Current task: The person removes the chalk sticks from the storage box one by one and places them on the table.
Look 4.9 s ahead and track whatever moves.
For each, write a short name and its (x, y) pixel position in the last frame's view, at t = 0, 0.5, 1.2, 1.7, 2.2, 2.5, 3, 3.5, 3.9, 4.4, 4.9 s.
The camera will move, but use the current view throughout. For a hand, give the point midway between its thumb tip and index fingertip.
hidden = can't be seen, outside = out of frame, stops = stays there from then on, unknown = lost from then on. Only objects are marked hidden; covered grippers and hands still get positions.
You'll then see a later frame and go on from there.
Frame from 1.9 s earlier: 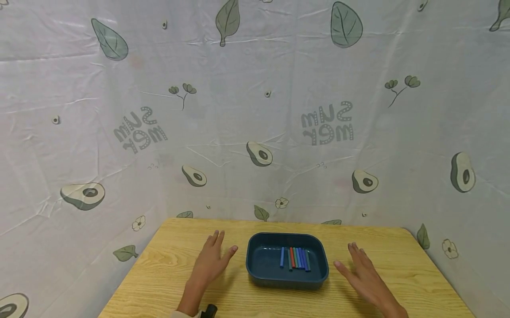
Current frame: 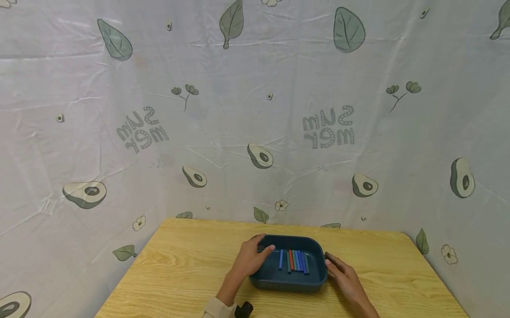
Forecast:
light blue chalk stick: (280, 260) (280, 260) (280, 260) (280, 260) (282, 258) (282, 258) (279, 253) (271, 247) (261, 244) (248, 243) (236, 245)
left hand: (275, 240) (279, 243) (285, 250) (287, 253) (287, 255) (287, 255) (285, 251) (276, 245) (267, 241) (253, 238) (241, 242)

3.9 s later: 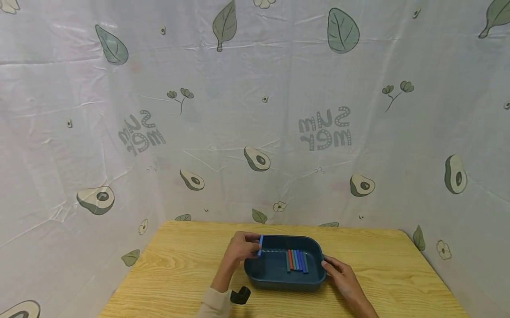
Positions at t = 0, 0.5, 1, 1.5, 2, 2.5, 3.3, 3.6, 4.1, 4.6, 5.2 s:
light blue chalk stick: (260, 246) (247, 245) (235, 247) (228, 253) (227, 260) (228, 264) stops
left hand: (265, 242) (252, 239) (239, 243) (232, 250) (231, 257) (233, 259) (234, 257) (236, 250) (245, 238) (262, 236) (276, 239)

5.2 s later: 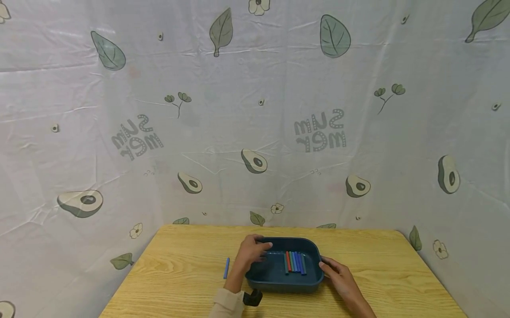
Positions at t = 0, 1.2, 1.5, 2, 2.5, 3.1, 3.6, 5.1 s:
gray-green chalk stick: (286, 263) (286, 263) (286, 265) (285, 265) (280, 261) (267, 251) (247, 248) (224, 263)
left hand: (273, 241) (291, 259) (290, 262) (290, 263) (285, 258) (271, 248) (252, 245) (227, 261)

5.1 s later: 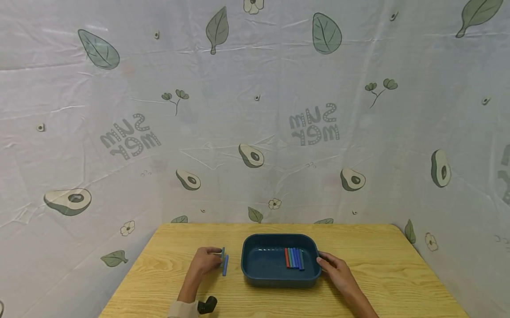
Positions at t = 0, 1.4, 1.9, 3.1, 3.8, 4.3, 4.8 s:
left hand: (226, 255) (227, 258) (228, 254) (258, 235) (274, 240) (282, 243) (288, 246)

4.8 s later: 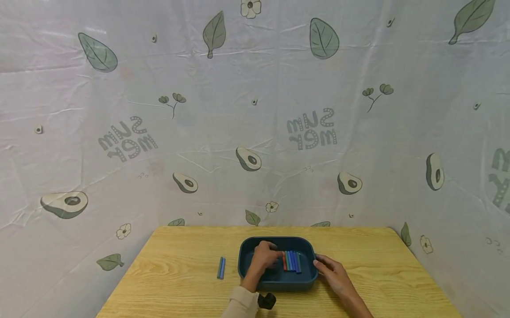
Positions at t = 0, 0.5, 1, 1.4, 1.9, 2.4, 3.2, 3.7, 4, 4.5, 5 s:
orange-red chalk stick: (284, 261) (284, 261) (285, 260) (286, 260) (284, 260) (278, 255) (262, 249) (249, 247) (241, 250) (228, 251) (220, 259)
left hand: (286, 250) (290, 253) (291, 257) (289, 259) (288, 258) (282, 252) (266, 247) (254, 246) (245, 247) (232, 250) (224, 255)

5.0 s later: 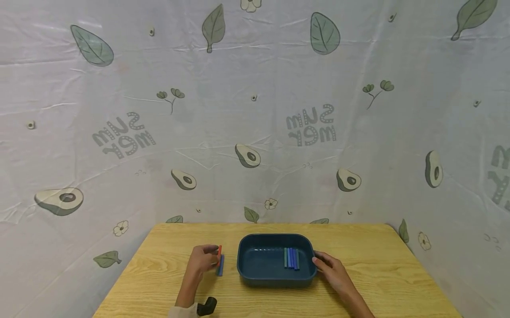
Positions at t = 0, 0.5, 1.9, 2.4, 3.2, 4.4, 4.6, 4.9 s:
orange-red chalk stick: (219, 256) (216, 261) (215, 266) stops
left hand: (223, 252) (219, 259) (219, 255) (228, 247) (250, 236) (281, 248) (285, 250) (288, 251)

